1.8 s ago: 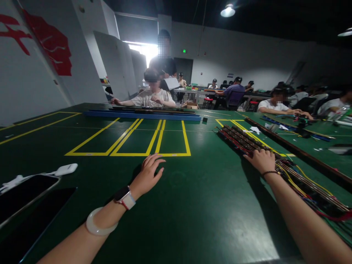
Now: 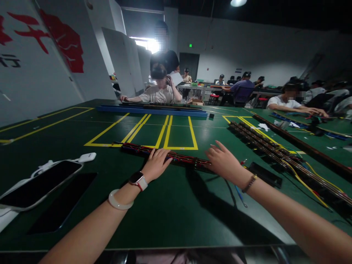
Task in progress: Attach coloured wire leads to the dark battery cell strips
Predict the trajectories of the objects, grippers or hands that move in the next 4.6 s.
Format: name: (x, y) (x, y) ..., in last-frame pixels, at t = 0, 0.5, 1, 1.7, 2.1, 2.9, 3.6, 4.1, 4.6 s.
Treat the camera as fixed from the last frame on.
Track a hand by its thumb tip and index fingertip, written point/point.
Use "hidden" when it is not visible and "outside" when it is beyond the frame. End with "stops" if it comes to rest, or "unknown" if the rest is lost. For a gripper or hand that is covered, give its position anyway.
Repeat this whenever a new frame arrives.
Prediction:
dark battery cell strip with coloured wire leads: (169, 157) (173, 158) (143, 151) (135, 152) stops
small black plastic box: (266, 175) (266, 175) (233, 166) (222, 159) (220, 163) (216, 168) (214, 153) stops
left hand: (171, 160)/(172, 151) (171, 159)/(169, 153) (166, 153)/(166, 144) (169, 155)/(170, 150) (189, 165)/(190, 171) (195, 162)/(198, 161) (190, 162)/(191, 167) (188, 160)/(193, 164) (192, 165)/(192, 165)
right hand: (205, 165)/(206, 155) (227, 173)/(230, 170) (195, 159)/(198, 158) (182, 170)/(179, 154) (199, 154)/(194, 151) (197, 169)/(197, 160) (196, 152)/(196, 153) (197, 168)/(191, 163) (182, 141)/(184, 147)

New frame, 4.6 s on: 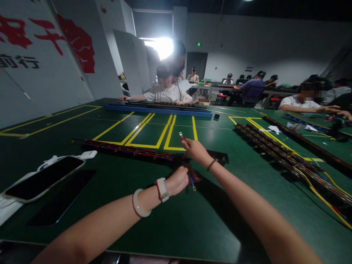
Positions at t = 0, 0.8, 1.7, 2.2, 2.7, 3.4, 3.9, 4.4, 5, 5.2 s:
small black plastic box: (217, 158) (217, 158) (217, 158) (217, 158) (217, 165) (215, 158) (218, 156) stops
left hand: (192, 168)/(192, 168) (190, 165)/(192, 170) (191, 169)/(189, 175) (193, 167)/(192, 172) (193, 166)/(196, 168) (195, 168)/(197, 167) (193, 169)/(195, 169) stops
right hand: (182, 142)/(184, 149) (202, 160)/(198, 155) (180, 155)/(177, 136) (204, 160)/(198, 149) (202, 171)/(198, 161) (202, 156)/(196, 156) (200, 160)/(194, 156) (201, 157)/(196, 159) (168, 149)/(172, 151) (189, 155)/(188, 150)

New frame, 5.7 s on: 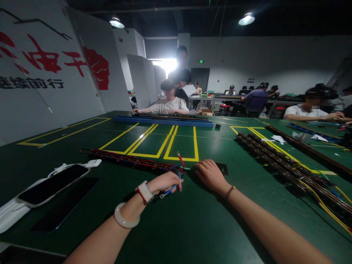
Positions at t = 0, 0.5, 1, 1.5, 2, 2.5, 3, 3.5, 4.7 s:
small black plastic box: (218, 169) (218, 169) (218, 169) (210, 174) (210, 178) (210, 181) (213, 163) (215, 170) (215, 170)
left hand: (187, 179)/(182, 191) (187, 179)/(186, 183) (187, 176)/(187, 182) (187, 176)/(190, 180) (190, 178)/(190, 179) (190, 178)/(189, 183) (188, 176)/(188, 182) (188, 179)/(189, 182) (189, 181)/(191, 183)
right hand: (197, 172)/(194, 167) (182, 174)/(182, 152) (200, 163)/(197, 157) (199, 177)/(195, 171) (195, 179)/(193, 180) (199, 171)/(195, 173) (199, 166)/(193, 165) (194, 186)/(185, 179) (172, 158)/(175, 160)

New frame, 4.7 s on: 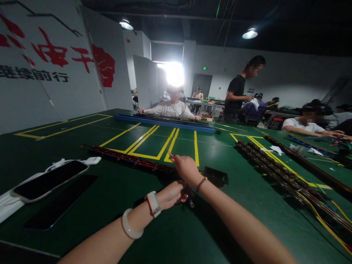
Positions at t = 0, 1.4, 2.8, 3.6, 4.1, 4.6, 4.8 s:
left hand: (189, 186)/(191, 188) (188, 195)/(186, 194) (191, 186)/(185, 190) (188, 186)/(184, 189) (185, 184)/(185, 187) (188, 185)/(186, 189) (190, 183)/(186, 189)
right hand: (173, 162)/(176, 163) (173, 216)/(166, 201) unknown

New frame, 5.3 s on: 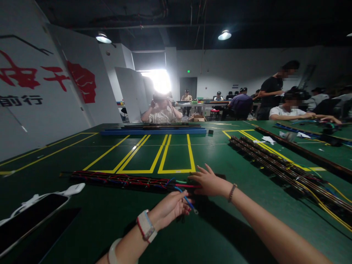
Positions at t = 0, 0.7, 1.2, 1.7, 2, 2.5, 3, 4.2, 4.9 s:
small black plastic box: (215, 181) (216, 179) (217, 180) (217, 184) (215, 190) (215, 178) stops
left hand: (188, 191)/(190, 195) (190, 185)/(191, 189) (190, 187)/(192, 189) (187, 184)/(192, 189) (189, 184)/(192, 190) (189, 185)/(192, 189) (190, 187)/(192, 189) (187, 187)/(186, 187) (188, 187)/(190, 187)
right hand: (195, 194)/(187, 179) (189, 193)/(184, 179) (194, 182)/(190, 180) (193, 182)/(192, 184) (194, 182)/(192, 185) (195, 178)/(192, 179) (191, 203)/(188, 191) (163, 170)/(166, 173) (199, 179)/(194, 172)

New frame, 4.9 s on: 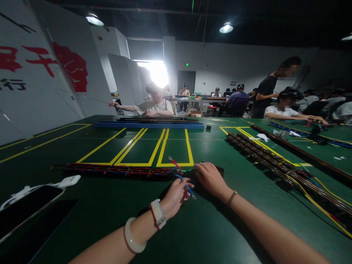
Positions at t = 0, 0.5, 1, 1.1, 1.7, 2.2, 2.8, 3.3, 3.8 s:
small black plastic box: (214, 172) (214, 172) (214, 172) (214, 172) (214, 172) (211, 177) (208, 186) (209, 176) (209, 163)
left hand: (187, 179)/(189, 180) (186, 182)/(183, 190) (188, 180)/(188, 189) (188, 180)/(188, 189) (187, 181)/(189, 186) (187, 181)/(190, 183) (191, 179)/(191, 184) (187, 177)/(190, 181) (186, 177)/(188, 182)
right hand: (198, 172)/(193, 166) (197, 177)/(192, 171) (180, 171)/(177, 156) (171, 174)/(169, 157) (197, 169)/(191, 160) (196, 180)/(193, 172) (193, 192)/(194, 181) (195, 171)/(193, 171) (192, 168)/(190, 168)

